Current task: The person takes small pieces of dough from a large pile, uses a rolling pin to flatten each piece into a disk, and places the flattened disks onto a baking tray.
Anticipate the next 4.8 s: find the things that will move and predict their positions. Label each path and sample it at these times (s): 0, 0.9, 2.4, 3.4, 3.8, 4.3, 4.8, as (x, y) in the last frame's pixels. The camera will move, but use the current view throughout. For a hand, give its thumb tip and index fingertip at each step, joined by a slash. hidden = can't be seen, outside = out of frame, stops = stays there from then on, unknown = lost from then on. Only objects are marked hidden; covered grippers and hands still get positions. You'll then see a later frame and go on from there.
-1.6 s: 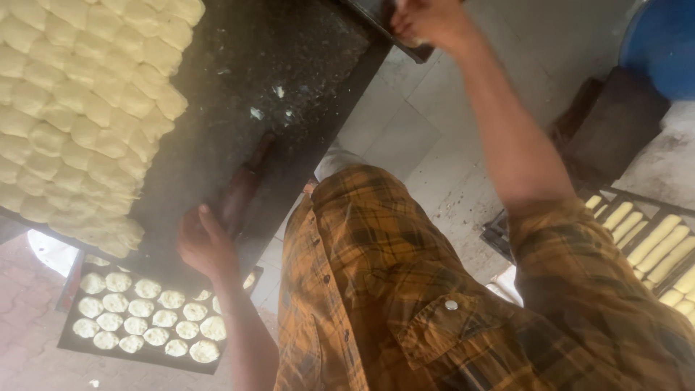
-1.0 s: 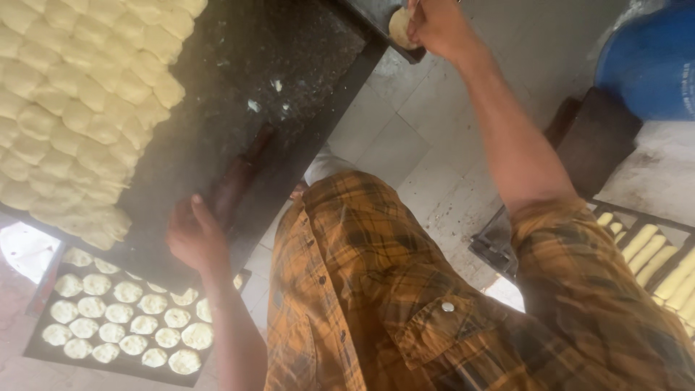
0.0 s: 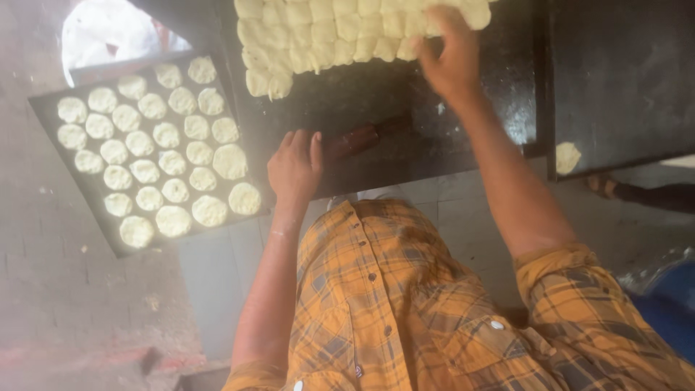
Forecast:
dark wooden rolling pin: (347, 144) (333, 139) (383, 100) (362, 152) (363, 142) (365, 131) (363, 131)
small pale dough piece: (432, 47) (435, 112) (401, 119) (485, 99) (608, 95) (588, 100) (588, 100)
left hand: (316, 134)/(310, 142) (300, 135)/(297, 145) (361, 67)/(345, 82) (332, 143)/(324, 147) (339, 127)/(327, 135) (336, 123)/(326, 128) (333, 122)/(323, 130)
right hand: (423, 34)/(438, 10) (441, 102)/(443, 92) (426, 77)/(434, 98) (489, 101)/(508, 76) (595, 118)/(597, 111) (588, 91)/(593, 86) (441, 43)/(443, 48)

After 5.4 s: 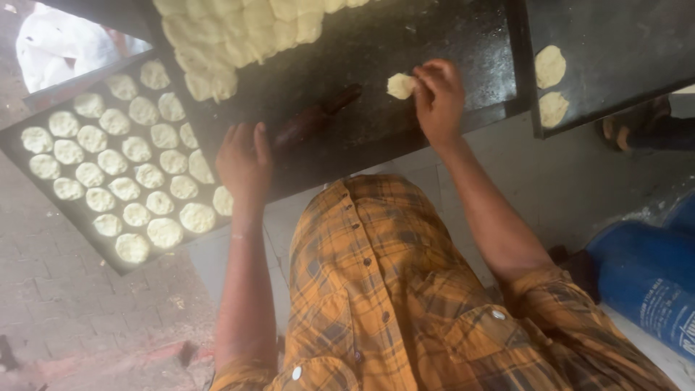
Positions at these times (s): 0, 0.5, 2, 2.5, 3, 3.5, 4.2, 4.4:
dark wooden rolling pin: (298, 129) (286, 131) (364, 135) (323, 146) (313, 146) (314, 142) (302, 131) (295, 129)
small pale dough piece: (401, 86) (406, 96) (380, 100) (392, 94) (582, 18) (545, 29) (549, 22) (549, 22)
small pale dough piece: hidden hidden hidden hidden hidden hidden (353, 54) (403, 80)
left hand: (258, 124)/(255, 133) (247, 128)/(247, 141) (345, 130)/(328, 121) (292, 144)/(282, 139) (280, 140)/(275, 139) (280, 136)/(276, 138) (262, 129)/(258, 137) (257, 126)/(254, 132)
right hand: (410, 75)/(412, 64) (403, 116)/(400, 97) (396, 98)/(403, 96) (395, 91)/(400, 75) (565, 29)/(578, 15) (574, 6)/(568, 9) (360, 67)/(372, 37) (404, 80)/(410, 59)

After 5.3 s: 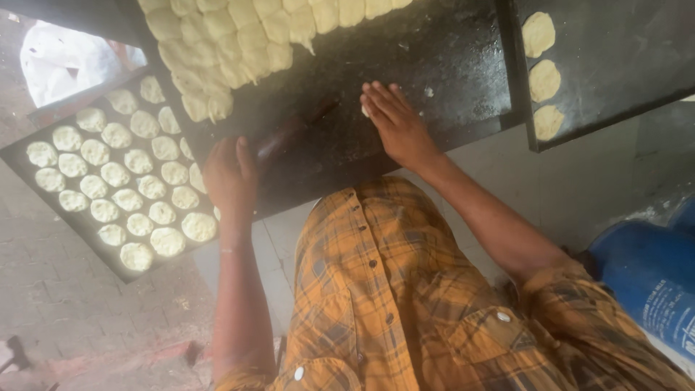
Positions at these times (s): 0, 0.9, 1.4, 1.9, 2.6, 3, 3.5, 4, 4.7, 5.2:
dark wooden rolling pin: (278, 140) (363, 115) (343, 162) (333, 158) (307, 138) (292, 138) (297, 125) (281, 123) (279, 117) (361, 112)
small pale dough piece: (368, 108) (373, 113) (372, 102) (432, 80) outside outside stops
small pale dough piece: hidden hidden hidden hidden hidden (288, 53) (323, 42) (344, 64) (372, 92) (370, 97)
left hand: (241, 141)/(241, 151) (333, 86)/(318, 96) (311, 149)/(304, 147) (294, 146)/(289, 147) (316, 170)/(287, 150) (289, 161)/(261, 144) (299, 144)/(271, 126) (283, 140)/(258, 128) (278, 134)/(252, 130) (342, 116)/(317, 108)
right hand: (375, 123)/(365, 98) (402, 94)/(407, 103) (379, 104)/(381, 99) (441, 78)/(458, 48) outside (373, 37)/(374, 36) (322, 49)/(337, 34) (380, 100)/(385, 90) (361, 147)/(365, 97) (400, 89)/(403, 90)

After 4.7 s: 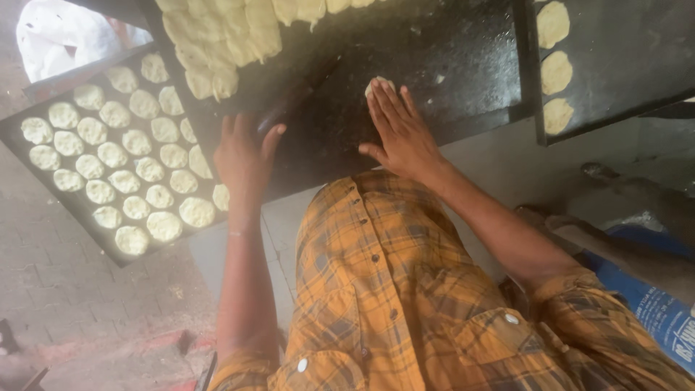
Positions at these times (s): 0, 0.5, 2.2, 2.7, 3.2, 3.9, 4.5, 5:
dark wooden rolling pin: (282, 111) (366, 108) (331, 149) (333, 144) (335, 127) (317, 126) (318, 118) (386, 109)
small pale dough piece: hidden hidden hidden hidden hidden (434, 106) (399, 93) (392, 93)
left hand: (281, 128)/(255, 123) (347, 112)/(322, 103) (311, 141)/(297, 136) (307, 143)/(294, 138) (308, 124)/(295, 123) (289, 123)/(281, 124) (285, 118)/(275, 120) (359, 95)/(341, 94)
right hand: (364, 144)/(370, 93) (406, 86)/(409, 87) unknown

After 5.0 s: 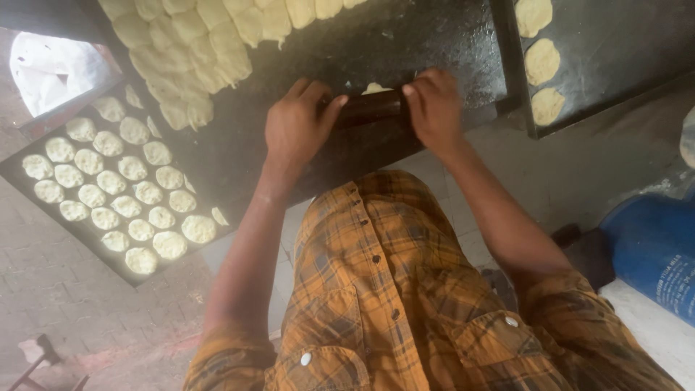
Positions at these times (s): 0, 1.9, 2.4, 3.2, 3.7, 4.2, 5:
dark wooden rolling pin: (369, 108) (343, 150) (332, 141) (316, 132) (304, 124) (311, 122) (373, 78)
small pale dough piece: hidden hidden hidden (462, 30) (423, 60) (393, 83) (390, 96)
left hand: (338, 95)/(321, 96) (306, 144)/(301, 144) (300, 141)/(292, 148) (282, 128)/(274, 133) (272, 129)/(269, 141) (268, 121)/(270, 129) (343, 51)/(327, 70)

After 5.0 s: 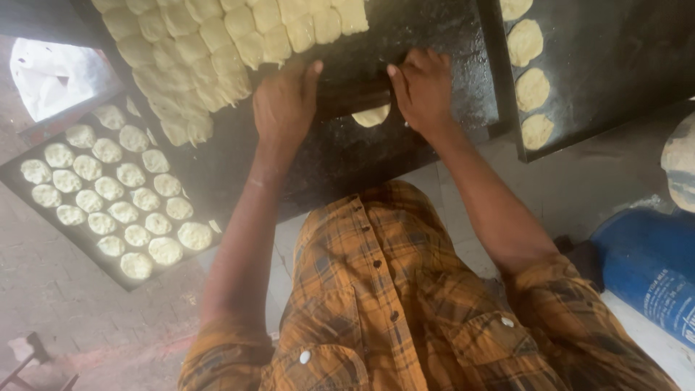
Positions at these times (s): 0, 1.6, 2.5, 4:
dark wooden rolling pin: (352, 96) (330, 160) (351, 135) (300, 121)
small pale dough piece: (370, 113) (654, 87) (588, 95) (588, 95)
small pale dough piece: hidden hidden (393, 2) (381, 86)
left hand: (320, 70)/(305, 87) (298, 143)/(292, 149) (315, 114)/(310, 121) (259, 119)/(257, 129)
right hand: (393, 74)/(401, 86) (622, 112)/(614, 103) outside (376, 139)/(382, 90)

